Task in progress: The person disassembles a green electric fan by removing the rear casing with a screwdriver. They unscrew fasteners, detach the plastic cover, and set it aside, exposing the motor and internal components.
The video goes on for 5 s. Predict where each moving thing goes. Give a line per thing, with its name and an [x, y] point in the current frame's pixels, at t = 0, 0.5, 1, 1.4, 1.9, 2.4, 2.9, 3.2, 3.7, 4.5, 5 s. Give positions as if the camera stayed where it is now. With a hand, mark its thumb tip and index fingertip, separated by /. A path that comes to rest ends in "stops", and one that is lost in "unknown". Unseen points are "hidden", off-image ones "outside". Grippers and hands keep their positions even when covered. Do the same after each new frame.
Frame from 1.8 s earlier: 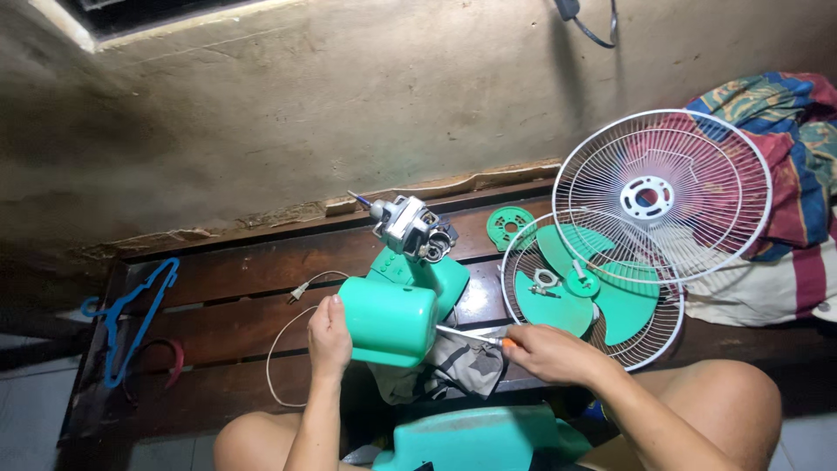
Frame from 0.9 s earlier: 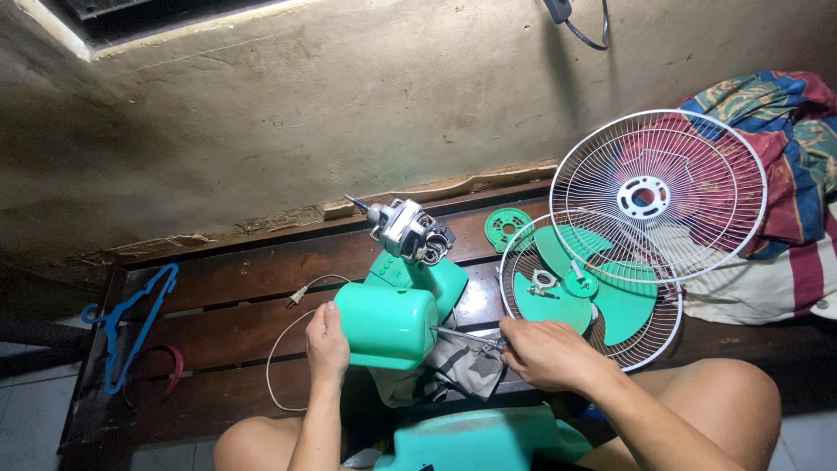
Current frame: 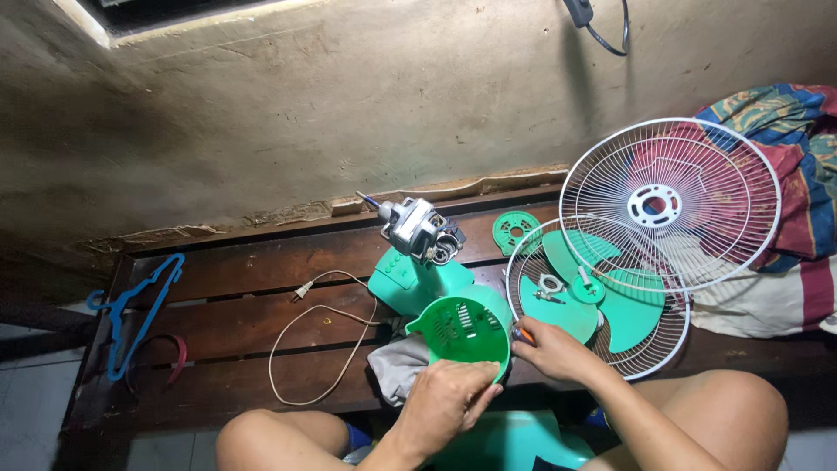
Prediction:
green plastic motor casing: [464, 332] [464, 342] [464, 358] [454, 361] [447, 354] [444, 346] [387, 332] [398, 328] [403, 328] [395, 334] [389, 331]
orange-handled screwdriver: [522, 331] [521, 334] [526, 367] [516, 368] [509, 365] [502, 334] [528, 330] [535, 313] [530, 301] [529, 311] [520, 310]
left hand: [496, 388]/[495, 370] [427, 341]/[441, 334] [483, 355]/[485, 334] [486, 334]/[497, 341] [481, 338]/[493, 333] [416, 342]/[426, 339] [342, 318]/[356, 314] [343, 306]/[360, 311] [345, 304]/[365, 307] [334, 308]/[355, 310] [329, 307]/[350, 311]
right hand: [510, 346]/[517, 335] [525, 333]/[496, 304] [501, 310]/[483, 343] [489, 311]/[478, 355] [487, 314]/[466, 342] [489, 342]/[490, 306] [538, 346]/[541, 335] [561, 320]/[561, 310] [577, 286]/[576, 284] [565, 291]/[559, 290] [564, 308]/[563, 293]

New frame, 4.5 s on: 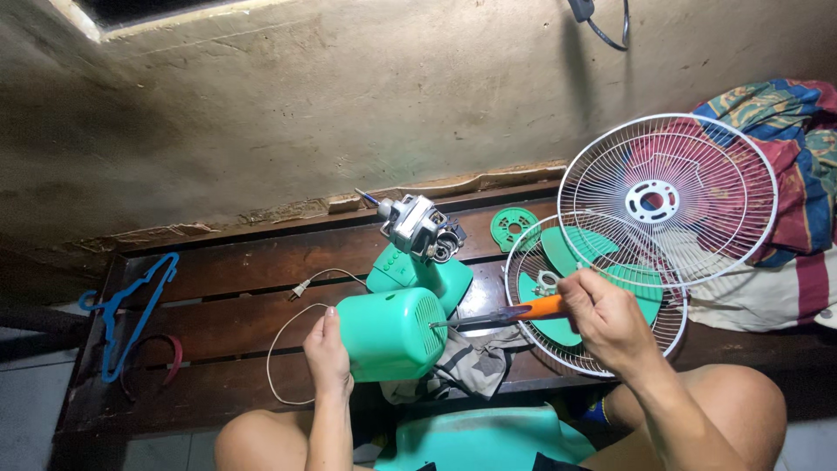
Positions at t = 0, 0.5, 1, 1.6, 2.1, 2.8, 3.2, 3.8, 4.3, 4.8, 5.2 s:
green plastic motor casing: [391, 335] [385, 333] [390, 336] [381, 332] [382, 318] [475, 344] [486, 344] [465, 341] [438, 367] [449, 363] [450, 362]
orange-handled screwdriver: [526, 311] [516, 310] [512, 314] [521, 311] [523, 323] [533, 353] [536, 333] [530, 314] [506, 303] [509, 349] [506, 338]
left hand: [329, 310]/[351, 311] [324, 309]/[345, 313] [329, 310]/[350, 316] [324, 311]/[342, 319] [342, 313]/[349, 324] [516, 407]/[506, 406] [519, 420]/[509, 416] [498, 391]/[498, 372] [398, 374]/[428, 359] [383, 334]/[444, 327] [383, 342]/[425, 341]
right hand: [561, 291]/[555, 290] [560, 307]/[559, 293] [542, 311]/[544, 294] [549, 291]/[542, 300] [549, 324]/[537, 319] [524, 315]/[508, 325] [536, 313]/[511, 319] [523, 315]/[508, 311] [493, 333]/[478, 310] [499, 335]/[477, 320] [505, 333]/[487, 325]

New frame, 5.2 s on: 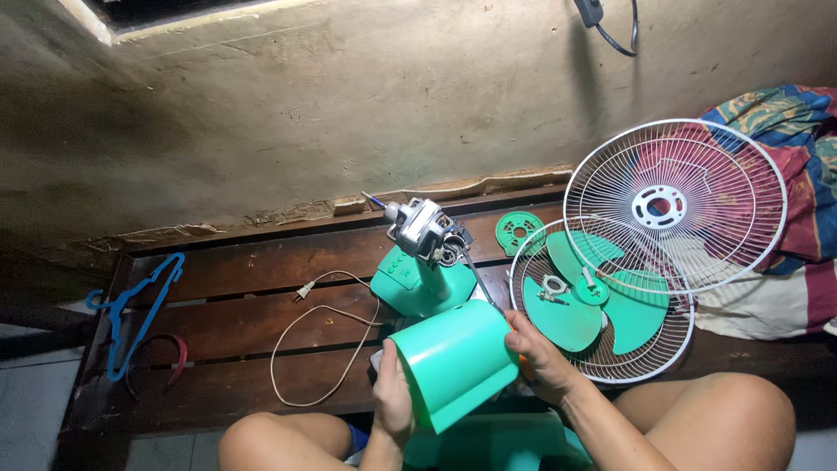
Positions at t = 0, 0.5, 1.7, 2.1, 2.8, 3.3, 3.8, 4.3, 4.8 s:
green plastic motor casing: [454, 361] [454, 359] [420, 363] [401, 359] [401, 355] [432, 351] [437, 343] stops
orange-handled screwdriver: [510, 338] [513, 370] [500, 339] [516, 325] [522, 339] [488, 341] [498, 334] [493, 325] [495, 323]
left hand: [387, 340]/[429, 340] [466, 376]/[475, 350] [428, 364]/[433, 349] [411, 359]/[403, 347] [414, 351]/[405, 335] [461, 339]/[456, 329] [462, 341]/[459, 334] [459, 346]/[457, 341] [452, 340]/[455, 324]
right hand: [510, 333]/[491, 324] [494, 318]/[485, 360] [502, 344]/[502, 341] [537, 306]/[534, 303] [532, 300]/[529, 301] [462, 349]/[465, 316] [474, 339]/[479, 314] [473, 334]/[479, 314] [474, 333]/[480, 305]

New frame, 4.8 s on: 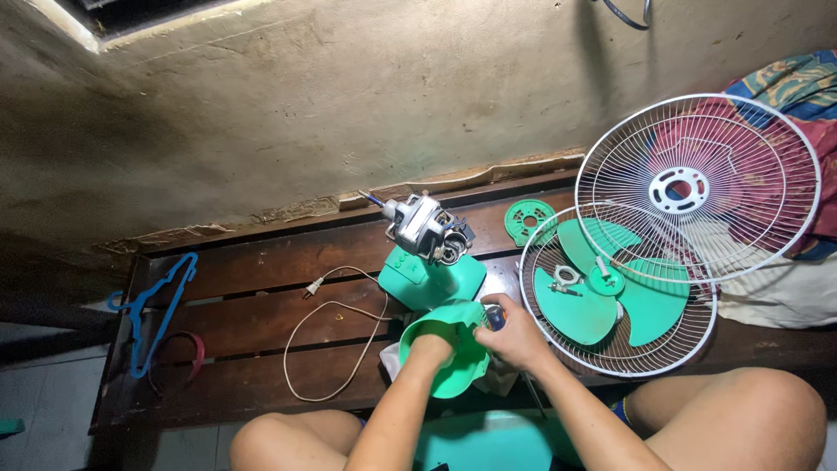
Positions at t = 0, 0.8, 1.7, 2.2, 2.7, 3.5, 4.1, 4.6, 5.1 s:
green plastic motor casing: [445, 348] [441, 345] [428, 345] [413, 357] [440, 340] [426, 351] [414, 344] stops
orange-handled screwdriver: [498, 323] [498, 321] [519, 351] [508, 328] [533, 362] [507, 344] [534, 319] [599, 280] [571, 282]
left hand: [457, 338]/[461, 322] [458, 349]/[455, 344] [458, 341]/[456, 337] [451, 345]/[448, 340] [479, 343]/[474, 330] [457, 364]/[461, 344] [432, 354]/[436, 354] [410, 364]/[429, 331] [405, 367]/[429, 336]
right hand: [477, 333]/[484, 304] [475, 328]/[487, 303] [482, 315]/[485, 309] [480, 326]/[484, 314] [490, 311]/[477, 307] [470, 338]/[466, 314] [506, 306]/[513, 309] [696, 238]/[656, 243] [644, 236]/[619, 241]

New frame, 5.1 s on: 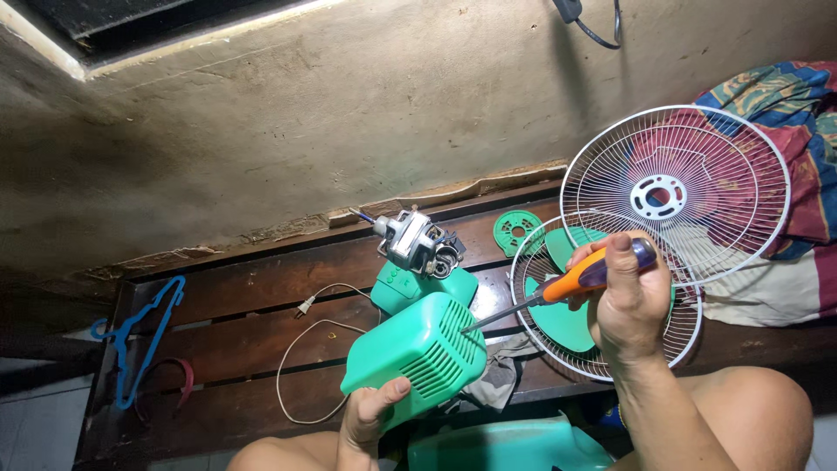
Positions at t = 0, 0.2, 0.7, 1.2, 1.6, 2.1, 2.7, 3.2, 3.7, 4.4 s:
green plastic motor casing: [416, 356] [416, 357] [417, 356] [417, 355] [414, 352] [394, 351] [405, 355] [405, 357] stops
orange-handled screwdriver: [560, 288] [560, 288] [559, 289] [560, 286] [547, 286] [528, 288] [556, 285] [549, 289] stops
left hand: [403, 380]/[424, 348] [404, 381]/[424, 350] [405, 377]/[425, 338] [407, 375]/[428, 339] [408, 367]/[427, 341] [389, 373]/[412, 355] [384, 383]/[411, 332] [382, 381]/[412, 376] [384, 416]/[394, 367] outside/[380, 395]
right hand: [625, 242]/[603, 247] [622, 241]/[599, 249] [621, 239]/[599, 253] [620, 237]/[597, 254] [584, 244]/[590, 242] [566, 258]/[566, 271] [600, 253]/[601, 255] [586, 259]/[589, 261] [600, 263]/[600, 259] [597, 259]/[599, 259]

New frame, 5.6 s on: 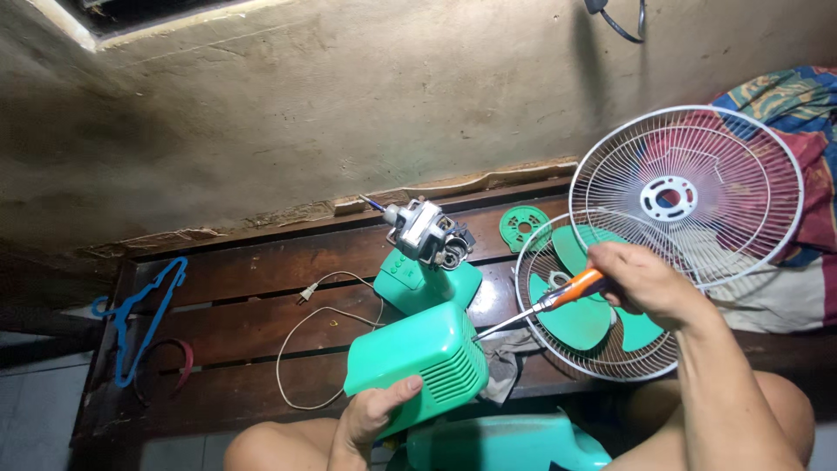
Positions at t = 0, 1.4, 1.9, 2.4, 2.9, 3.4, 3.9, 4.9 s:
green plastic motor casing: [417, 365] [422, 319] [430, 339] [428, 348] [421, 334] [436, 332] [438, 319] [449, 325]
orange-handled screwdriver: [556, 298] [553, 288] [542, 300] [546, 313] [504, 325] [492, 338] [504, 327] [616, 314]
left hand: [415, 380]/[440, 370] [441, 339]/[442, 330] [453, 345]/[436, 349] [432, 351]/[425, 362] [386, 336]/[390, 342] [408, 328]/[397, 310] [436, 363]/[377, 307] [458, 361]/[417, 295]
right hand: [598, 257]/[590, 274] [579, 259]/[572, 275] [569, 275]/[570, 278] [554, 274]/[554, 266] [480, 352]/[480, 295] [463, 383]/[464, 284] [473, 368]/[472, 271] [654, 283]/[636, 284]

